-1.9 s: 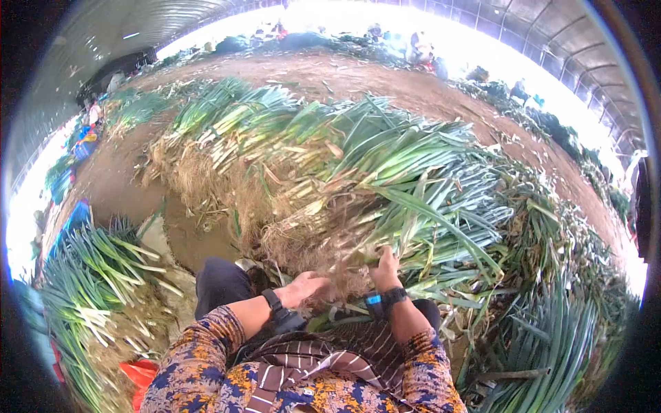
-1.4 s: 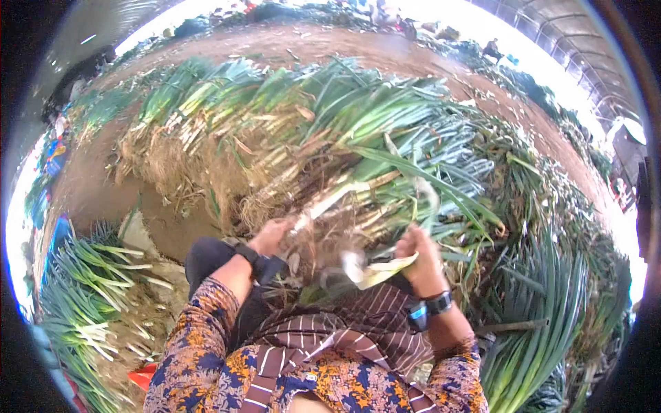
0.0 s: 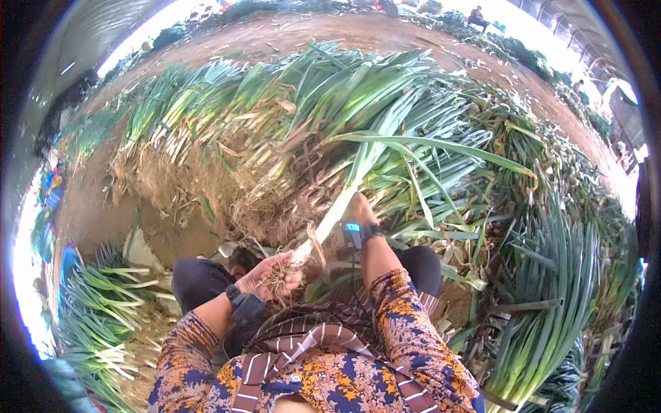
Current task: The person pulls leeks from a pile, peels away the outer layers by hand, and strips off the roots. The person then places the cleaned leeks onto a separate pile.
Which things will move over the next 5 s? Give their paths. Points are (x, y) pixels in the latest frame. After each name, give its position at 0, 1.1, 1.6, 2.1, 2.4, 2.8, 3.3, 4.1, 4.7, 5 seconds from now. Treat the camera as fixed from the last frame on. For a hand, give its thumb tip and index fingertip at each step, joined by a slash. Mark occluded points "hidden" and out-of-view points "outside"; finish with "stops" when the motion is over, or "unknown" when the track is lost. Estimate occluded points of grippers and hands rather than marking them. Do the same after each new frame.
large leek with long green leaves: (356, 178) (352, 179) (361, 178) (364, 173) (376, 162) (370, 169) (359, 179) (347, 187) (308, 207) (291, 205)
left hand: (291, 252)/(303, 262) (285, 243)/(296, 267) (305, 284)/(315, 262) (303, 300)/(305, 293) (264, 317)/(270, 302) (299, 277)/(285, 245) (287, 296)/(292, 291) (303, 260)/(296, 248) (238, 255)/(240, 247) (209, 236)/(208, 234)
right hand: (349, 188)/(340, 187) (351, 200)/(332, 209) (358, 171)/(350, 184) (362, 168)/(353, 181) (368, 164)/(360, 181) (358, 169)/(366, 175) (350, 174)/(352, 179) (370, 179)/(380, 157) (342, 147)/(345, 161) (307, 202)/(301, 216)

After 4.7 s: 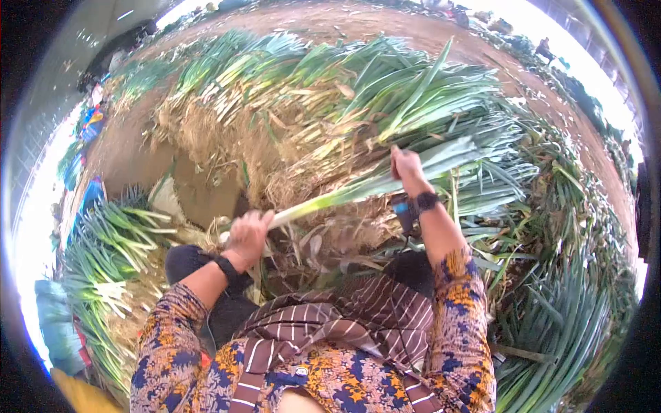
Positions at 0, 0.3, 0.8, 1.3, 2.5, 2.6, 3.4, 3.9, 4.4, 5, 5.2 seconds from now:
large leek with long green leaves: (346, 195) (329, 189) (305, 192) (333, 150) (501, 166) (486, 159) (364, 156) (377, 155) (378, 149) (369, 146) (360, 137)
left hand: (264, 226)/(268, 218) (239, 200)/(239, 198) (216, 211)/(210, 208) (294, 234)/(290, 233) (408, 252)/(404, 238) (399, 243)/(393, 231) (350, 220)/(349, 205) (337, 228)/(346, 223) (344, 221)/(347, 200) (341, 213)/(343, 193) (335, 208)/(335, 182)
right hand: (393, 144)/(392, 159) (347, 190)/(336, 203) (308, 199)/(308, 193) (331, 170)/(337, 152) (499, 180)/(486, 169) (475, 181)/(466, 170) (365, 172)/(361, 173) (353, 171)/(352, 165) (374, 173)/(378, 169) (367, 171)/(373, 173) (371, 174)/(379, 174)

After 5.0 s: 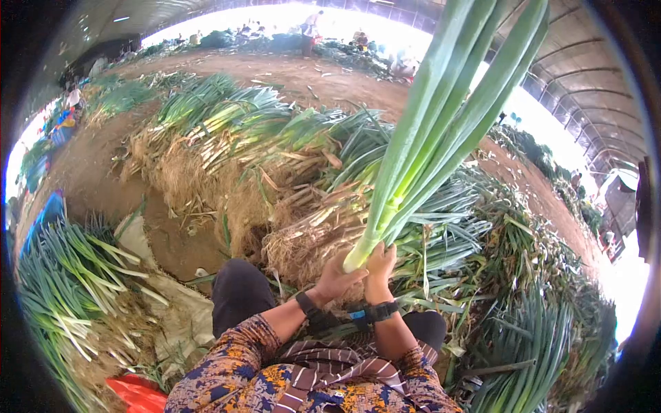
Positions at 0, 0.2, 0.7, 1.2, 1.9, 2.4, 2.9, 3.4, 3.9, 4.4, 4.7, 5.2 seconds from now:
large leek with long green leaves: (384, 219) (376, 211) (351, 210) (278, 284) (227, 242) (217, 222) (231, 218) (250, 216) (260, 213) (302, 243) (308, 245) (281, 202)
left hand: (365, 272)/(363, 256) (363, 268)/(360, 248) (363, 263)/(363, 253) (343, 282)/(336, 276) (267, 239)/(262, 230) (269, 223)/(262, 213) (281, 227)/(277, 219) (304, 236)/(304, 226) (321, 246)/(322, 230) (311, 289)/(322, 280) (304, 300)/(325, 295) (324, 228)/(329, 213)
right hand: (380, 239)/(381, 240) (378, 240)/(382, 240) (382, 254)/(381, 258) (402, 282)/(402, 284) (427, 249)/(426, 242) (365, 272)/(367, 266) (356, 297)/(350, 289) (352, 304)/(350, 301) (347, 307)/(349, 306) (350, 290)/(344, 294) (342, 325)/(338, 294) (327, 328)/(325, 319)

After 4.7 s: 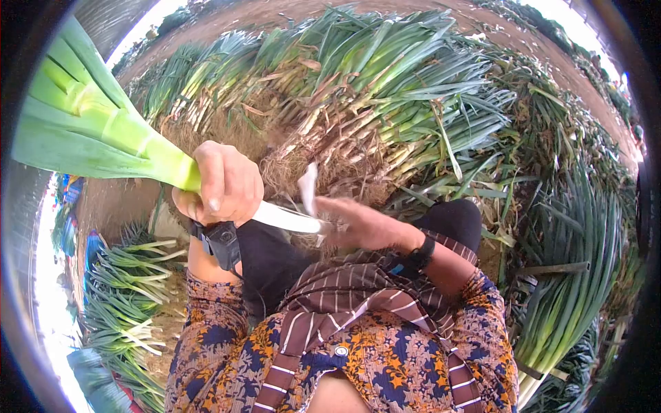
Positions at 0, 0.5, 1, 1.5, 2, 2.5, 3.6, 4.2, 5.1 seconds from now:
large leek with long green leaves: (160, 157) (188, 125) (191, 126) (189, 136) (186, 143) (165, 144) (171, 135) (185, 155) (211, 134)
left hand: (189, 219)/(206, 205) (205, 129)/(218, 110) (199, 132)/(219, 114) (202, 144)/(214, 127) (189, 168)/(207, 149) (192, 176)/(209, 155) (213, 156)/(215, 135) (222, 201)/(231, 168) (258, 164)/(258, 144)
right hand: (334, 235)/(317, 199) (321, 242)/(318, 231) (329, 236)/(323, 233) (336, 242)/(326, 232) (330, 251)/(322, 246) (328, 244)/(324, 239) (330, 231)/(318, 220) (327, 243)/(322, 238) (336, 223)/(338, 221)

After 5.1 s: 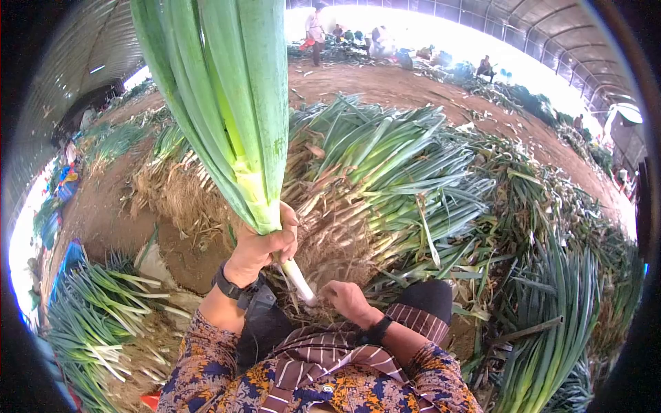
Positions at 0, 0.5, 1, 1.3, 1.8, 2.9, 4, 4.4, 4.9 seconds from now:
large leek with long green leaves: (260, 206) (265, 206) (284, 208) (332, 210) (481, 256) (585, 354) (579, 334) (571, 346) hidden
left hand: (292, 236)/(291, 221) (295, 234)/(293, 222) (314, 240)/(312, 225) (361, 246)/(360, 230) (359, 241)/(365, 212) (421, 112)/(431, 85) (431, 179)/(445, 161) (380, 224)/(395, 208) (404, 242)/(415, 233)
right hand: (326, 293)/(328, 292) (327, 295)/(328, 293) (318, 303)/(315, 280) (309, 297)/(317, 271) (397, 276)/(404, 270) (521, 336)/(530, 334) (504, 331)/(514, 329) (516, 337)/(526, 333) unknown

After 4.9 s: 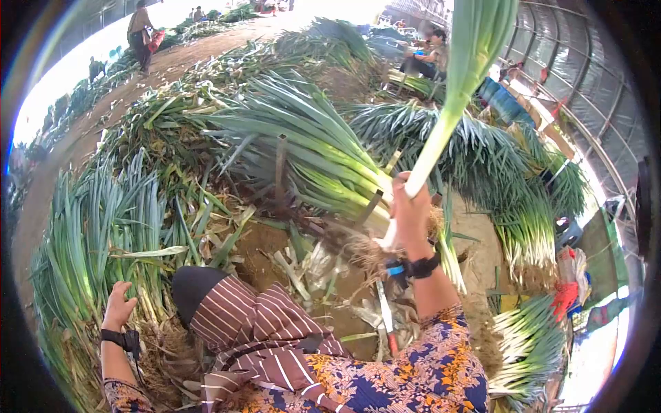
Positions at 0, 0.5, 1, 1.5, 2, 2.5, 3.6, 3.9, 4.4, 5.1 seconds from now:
large leek with long green leaves: (450, 116) (485, 158) (455, 194) hidden hidden hidden hidden hidden hidden hidden
leek with dry brown outer leaves: hidden hidden hidden hidden (85, 337) (77, 345) (105, 355) (103, 359) (108, 367) (102, 366)
left hand: (133, 302)/(128, 286) (132, 311)/(127, 297) (136, 319)/(131, 304) (151, 351)/(143, 339) (127, 388)/(120, 387) (106, 393)/(111, 398) (157, 375)/(158, 376) (153, 377)/(147, 372) (150, 384)/(149, 383) (153, 409)/(156, 401)
right hand: (396, 182)/(402, 179) (472, 208)/(479, 205) (480, 197)/(491, 196) (204, 236)/(216, 240) (95, 340)/(99, 341) (86, 338)/(90, 343) (123, 349)/(127, 355) (128, 327)/(134, 330) (119, 271)/(117, 270) (107, 361)/(113, 370)

